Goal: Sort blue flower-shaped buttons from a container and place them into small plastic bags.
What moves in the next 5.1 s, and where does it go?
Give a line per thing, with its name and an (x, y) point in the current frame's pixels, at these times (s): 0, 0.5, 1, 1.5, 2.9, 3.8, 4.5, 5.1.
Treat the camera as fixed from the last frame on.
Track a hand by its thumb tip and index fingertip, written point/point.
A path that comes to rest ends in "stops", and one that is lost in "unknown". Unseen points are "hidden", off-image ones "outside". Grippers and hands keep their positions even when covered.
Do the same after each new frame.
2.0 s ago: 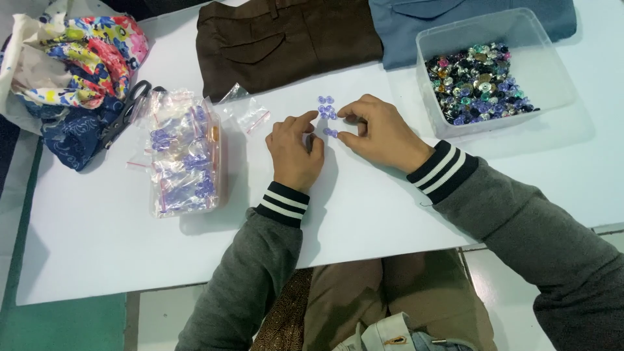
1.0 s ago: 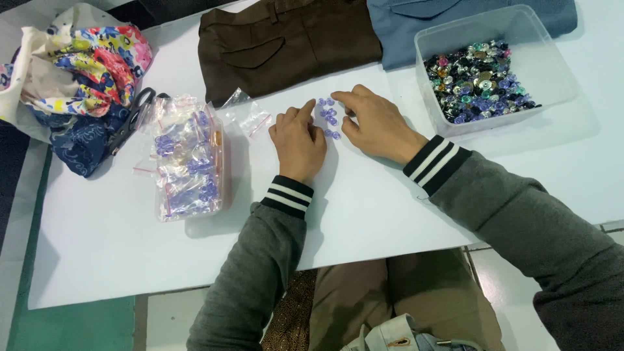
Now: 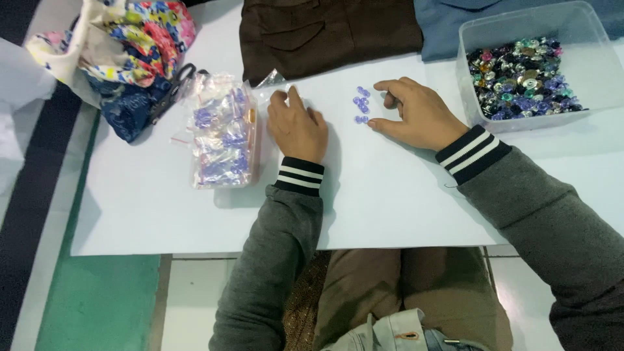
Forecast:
small clear zip bag: (274, 88) (293, 81) (366, 51) (365, 61) (374, 93) (359, 91) (364, 88) (362, 97)
left hand: (307, 114)/(294, 93) (297, 107)/(299, 103) (354, 76)/(355, 52) (357, 84)/(357, 57) (385, 111)/(376, 68) (368, 106)/(364, 71) (359, 110)/(364, 72) (369, 109)/(366, 75)
right hand: (374, 122)/(378, 89) (378, 112)/(376, 94) (366, 73)/(361, 68) (375, 79)/(372, 83) (373, 83)/(372, 82) (366, 98)/(363, 95) (373, 107)/(361, 86) (368, 118)/(352, 88)

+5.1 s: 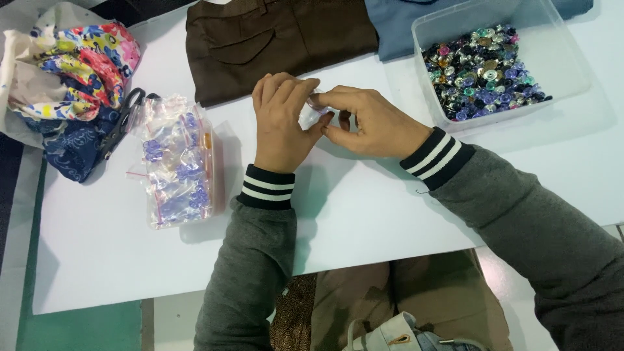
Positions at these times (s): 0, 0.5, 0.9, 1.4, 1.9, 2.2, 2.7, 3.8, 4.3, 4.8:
small clear zip bag: (314, 109) (306, 111) (307, 113) (298, 103) (296, 101) (300, 106) (307, 107) (293, 101) stops
blue flower-shaped buttons: hidden hidden hidden (331, 106) (327, 111) (333, 104) (322, 95) (295, 107) stops
left hand: (328, 116)/(318, 84) (321, 117)/(314, 84) (325, 118)/(316, 87) (317, 108)/(299, 84) (315, 104)/(297, 81) (320, 110)/(303, 87) (331, 111)/(314, 85) (314, 103)/(293, 79) (314, 107)/(295, 84) (317, 108)/(298, 85)
right hand: (325, 128)/(304, 100) (326, 132)/(307, 96) (327, 134)/(309, 101) (350, 103)/(328, 88) (334, 109)/(324, 108) (334, 103)/(333, 107) (323, 97)/(311, 84) (336, 110)/(326, 110) (335, 108)/(325, 105) (340, 116)/(330, 114)

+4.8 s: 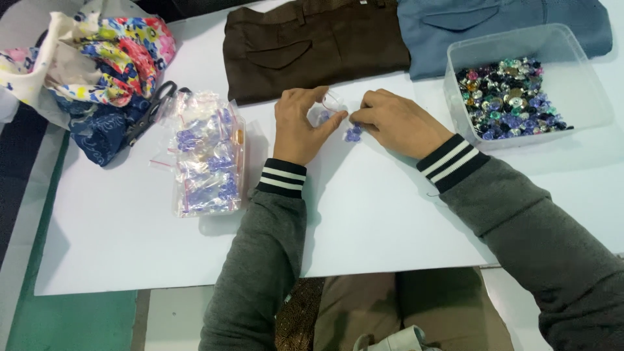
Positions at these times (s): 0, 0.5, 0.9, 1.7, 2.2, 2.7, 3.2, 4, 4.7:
small clear zip bag: (325, 108) (333, 114) (335, 113) (341, 121) (337, 118) (325, 109) (324, 105) (324, 110) (327, 112)
blue flower-shaped buttons: (355, 125) (348, 105) (334, 120) hidden hidden hidden hidden hidden hidden
left hand: (344, 115)/(328, 92) (352, 121)/(337, 94) (352, 119)/(338, 97) (357, 135)/(346, 93) (361, 127)/(345, 94) (345, 116)/(328, 94) (342, 114)/(324, 88) (343, 119)/(326, 92) (344, 118)/(327, 93)
right hand: (365, 126)/(356, 122) (354, 104)/(346, 100) (349, 102)/(345, 87) (353, 106)/(351, 109) (354, 103)/(350, 101) (361, 104)/(357, 103) (366, 135)/(345, 125) (361, 130)/(354, 124) (357, 143)/(356, 135)

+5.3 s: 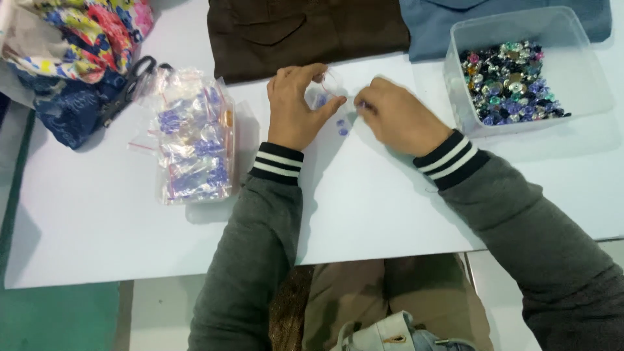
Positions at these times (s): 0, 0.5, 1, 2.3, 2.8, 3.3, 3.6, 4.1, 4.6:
small clear zip bag: (323, 91) (330, 99) (320, 87) (331, 97) (345, 104) (345, 108) (341, 110) (354, 94) (349, 94)
blue flower-shaped buttons: (363, 103) (348, 89) hidden hidden hidden hidden hidden hidden hidden
blue flower-shaped buttons: (342, 129) (342, 129) (341, 136) (334, 102) hidden hidden hidden hidden hidden
left hand: (343, 98)/(327, 73) (352, 102)/(340, 80) (342, 93)/(322, 68) (349, 106)/(334, 76) (345, 97)/(345, 80) (334, 104)/(332, 106) (331, 103)/(329, 106) (338, 88)/(341, 96) (331, 93)/(329, 95)
right hand: (360, 108)/(357, 109) (346, 93)/(343, 82) (336, 142)/(346, 123) (349, 85)/(349, 79) (354, 88)/(352, 94) (349, 95)/(350, 85) (347, 105)/(349, 102) (357, 105)/(364, 103) (357, 92)/(366, 51)

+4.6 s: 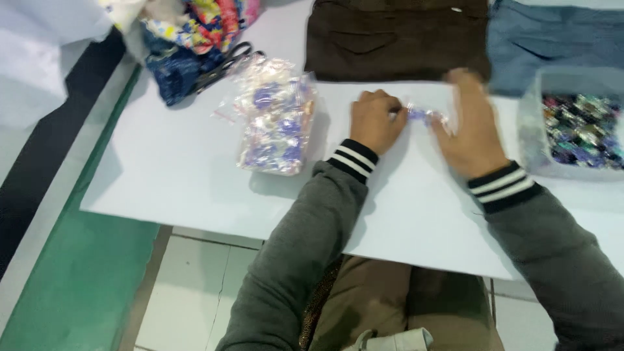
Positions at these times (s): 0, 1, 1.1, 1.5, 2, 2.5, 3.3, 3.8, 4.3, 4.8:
small clear zip bag: (420, 114) (429, 118) (429, 124) (420, 108) (389, 90) (302, 77) (301, 82) (300, 82) (301, 79) (305, 73)
left hand: (404, 109)/(399, 111) (405, 101)/(402, 109) (406, 108)/(405, 109) (399, 91)/(398, 97) (361, 81)/(360, 77) (279, 80)/(275, 87) (268, 80)/(261, 82) (277, 84)/(270, 87) (271, 78)/(269, 78) (282, 85)/(266, 74)
right hand: (434, 111)/(453, 76) (414, 102)/(413, 88) (407, 105)/(408, 102) (420, 104)/(420, 103) (394, 86)/(388, 90) (316, 70)/(313, 64) (321, 79)/(318, 73) (314, 87)/(313, 81) (313, 90)/(313, 87) (318, 87)/(316, 82)

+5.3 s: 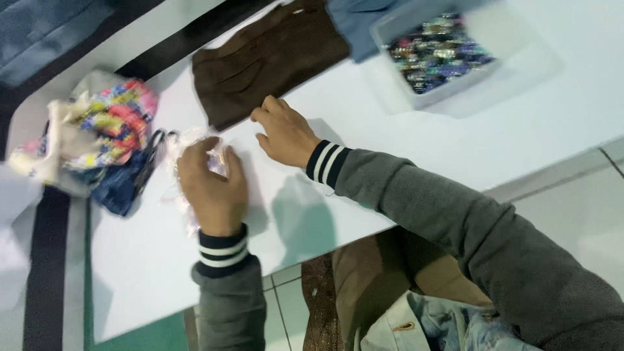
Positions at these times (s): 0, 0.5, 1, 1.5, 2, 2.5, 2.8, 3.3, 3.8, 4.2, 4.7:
left hand: (226, 150)/(216, 138) (333, 117)/(336, 105) (387, 80)/(396, 88) (388, 71)/(396, 72) (384, 62)/(398, 58) (379, 75)/(398, 74) (380, 69)/(397, 57) (372, 83)/(391, 33) (382, 74)/(395, 26) (393, 64)/(413, 44) (390, 62)/(408, 47)
right hand: (260, 134)/(256, 123) (341, 102)/(339, 109) (422, 43)/(434, 62) (436, 71)/(431, 57) (436, 33)/(413, 25) (422, 58)/(409, 63) (416, 31)/(410, 34) (425, 62)/(420, 72) (406, 76)/(397, 60) (445, 20)/(440, 17) (441, 56)/(450, 61)

